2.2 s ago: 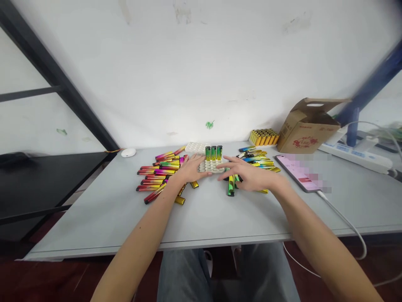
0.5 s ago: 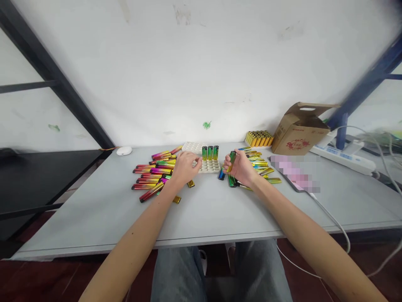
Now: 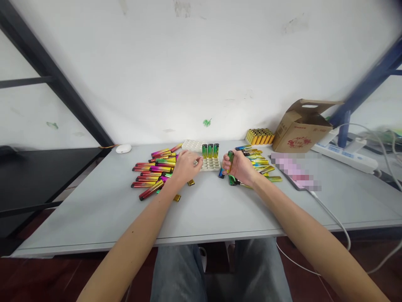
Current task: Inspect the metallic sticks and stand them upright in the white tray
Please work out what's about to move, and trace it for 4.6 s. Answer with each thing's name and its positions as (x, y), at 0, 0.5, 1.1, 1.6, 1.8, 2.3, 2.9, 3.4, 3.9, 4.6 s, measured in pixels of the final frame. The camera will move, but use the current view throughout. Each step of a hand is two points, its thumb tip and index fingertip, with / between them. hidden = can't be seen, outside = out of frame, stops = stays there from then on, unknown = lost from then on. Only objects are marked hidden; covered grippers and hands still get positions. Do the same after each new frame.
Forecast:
green and gold metallic stick: (229, 161) (229, 161) (229, 161) (230, 160) (230, 158) (227, 155) (217, 160) (183, 147) (195, 150) (199, 151)
left hand: (202, 158)/(199, 166) (202, 161)/(202, 166) (202, 160)/(202, 166) (202, 159)/(201, 166) (201, 159)/(201, 166) (204, 160)/(204, 165) (223, 167)/(224, 166) (189, 143)/(189, 151) (197, 151)/(198, 150) (199, 154)/(199, 154)
right hand: (230, 151)/(230, 159) (229, 152)/(228, 159) (229, 151)/(228, 159) (235, 148)/(230, 156) (235, 150)/(229, 153) (231, 148)/(225, 148) (221, 159)/(216, 152) (234, 147)/(229, 150) (234, 148)/(229, 151) (230, 160)/(227, 160)

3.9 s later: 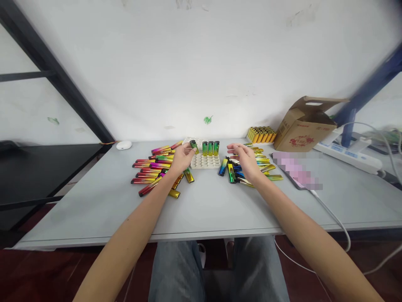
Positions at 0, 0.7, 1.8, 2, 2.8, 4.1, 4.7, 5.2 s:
green and gold metallic stick: (231, 173) (231, 173) (229, 170) (230, 164) (220, 157) (198, 156) (197, 157) (199, 159)
left hand: (197, 149)/(197, 147) (198, 151)/(198, 151) (198, 157)/(198, 150) (195, 155)/(192, 151) (219, 158)/(220, 156) (195, 143)/(198, 155) (198, 147)/(200, 155) (201, 148)/(202, 157)
right hand: (234, 145)/(228, 148) (230, 158)/(227, 158) (227, 175)/(228, 161) (226, 167)/(231, 157) (222, 155)/(222, 150) (252, 138)/(230, 140) stops

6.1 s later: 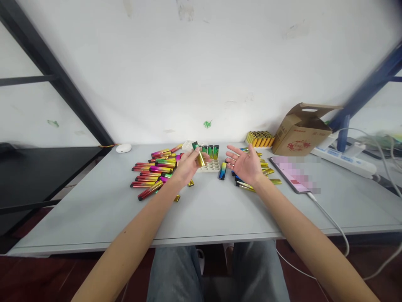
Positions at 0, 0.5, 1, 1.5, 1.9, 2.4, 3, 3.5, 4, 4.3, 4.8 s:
green and gold metallic stick: (199, 154) (198, 157) (202, 159) (182, 152) (186, 149) (191, 151) (193, 153) stops
left hand: (201, 147)/(203, 152) (204, 149)/(206, 149) (206, 151)/(212, 151) (188, 146)/(188, 143) (192, 148)/(187, 140) (197, 152)/(190, 142) (198, 154)/(189, 142) (198, 154)/(191, 143) (198, 155)/(192, 144) (199, 159)/(191, 144) (203, 172)/(196, 153)
right hand: (249, 143)/(230, 147) (246, 144)/(228, 148) (245, 143)/(228, 148) (236, 147)/(225, 150) (232, 150)/(223, 151) (226, 154)/(221, 153) (225, 156)/(222, 153) (225, 156)/(221, 153) (225, 154)/(221, 153) (229, 152)/(225, 151) (232, 155)/(230, 154)

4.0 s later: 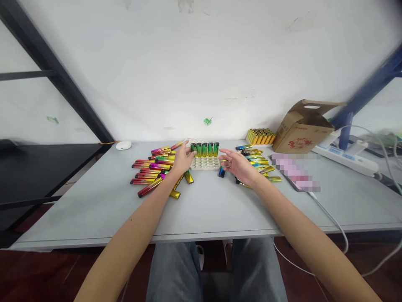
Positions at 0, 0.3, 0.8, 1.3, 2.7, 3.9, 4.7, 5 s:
silver and gold metallic stick: hidden hidden hidden hidden hidden hidden (231, 159) (232, 150)
left hand: (197, 152)/(191, 141) (199, 156)/(190, 141) (203, 169)/(195, 150) (204, 165)/(198, 152) (203, 161)/(198, 160) (201, 165)/(199, 159) stops
right hand: (225, 151)/(220, 151) (229, 149)/(224, 148) (232, 152)/(230, 151) (220, 172)/(226, 159) (256, 139)/(254, 145) (229, 158)/(230, 157) (229, 156)/(229, 159) (232, 146)/(229, 149)

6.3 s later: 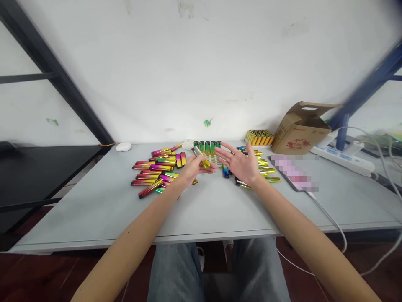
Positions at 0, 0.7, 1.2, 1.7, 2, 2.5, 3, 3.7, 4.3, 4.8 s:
silver and gold metallic stick: (202, 158) (199, 161) (198, 163) (199, 163) (200, 163) (201, 162) (199, 157) (190, 151) (195, 151) (197, 150)
left hand: (209, 157)/(208, 158) (203, 153)/(208, 153) (198, 149)/(199, 159) (200, 152)/(202, 159) (200, 152)/(203, 160) (199, 150)/(205, 160) (203, 150)/(204, 151) (198, 152)/(197, 148) (197, 150)/(194, 147) (196, 151)/(193, 144)
right hand: (249, 140)/(221, 144) (252, 139)/(226, 142) (253, 140)/(228, 142) (253, 140)/(229, 141) (252, 140)/(229, 142) (252, 139)/(230, 142) (253, 139)/(231, 141) (251, 139)/(229, 143) stops

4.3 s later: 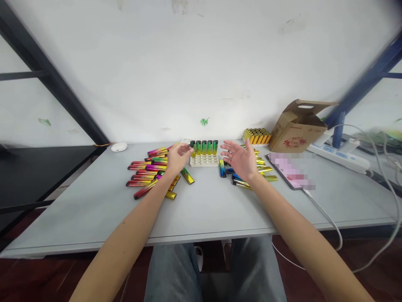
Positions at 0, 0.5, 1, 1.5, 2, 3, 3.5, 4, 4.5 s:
silver and gold metallic stick: hidden hidden hidden hidden (234, 164) (231, 161) (217, 154) (207, 157) (197, 154)
left hand: (194, 150)/(190, 147) (193, 151)/(189, 143) (181, 146)/(182, 142) (183, 153)/(187, 150) (201, 163)/(205, 161) (201, 162)/(204, 164) (207, 160)/(207, 159) (215, 162)/(215, 162) (207, 157)/(203, 154)
right hand: (247, 138)/(226, 143) (249, 137)/(226, 143) (241, 139)/(224, 148) (230, 138)/(226, 144) (241, 144)/(239, 145) (226, 159)/(228, 159) (221, 146)/(217, 143) (229, 139)/(212, 138) (242, 135)/(218, 134)

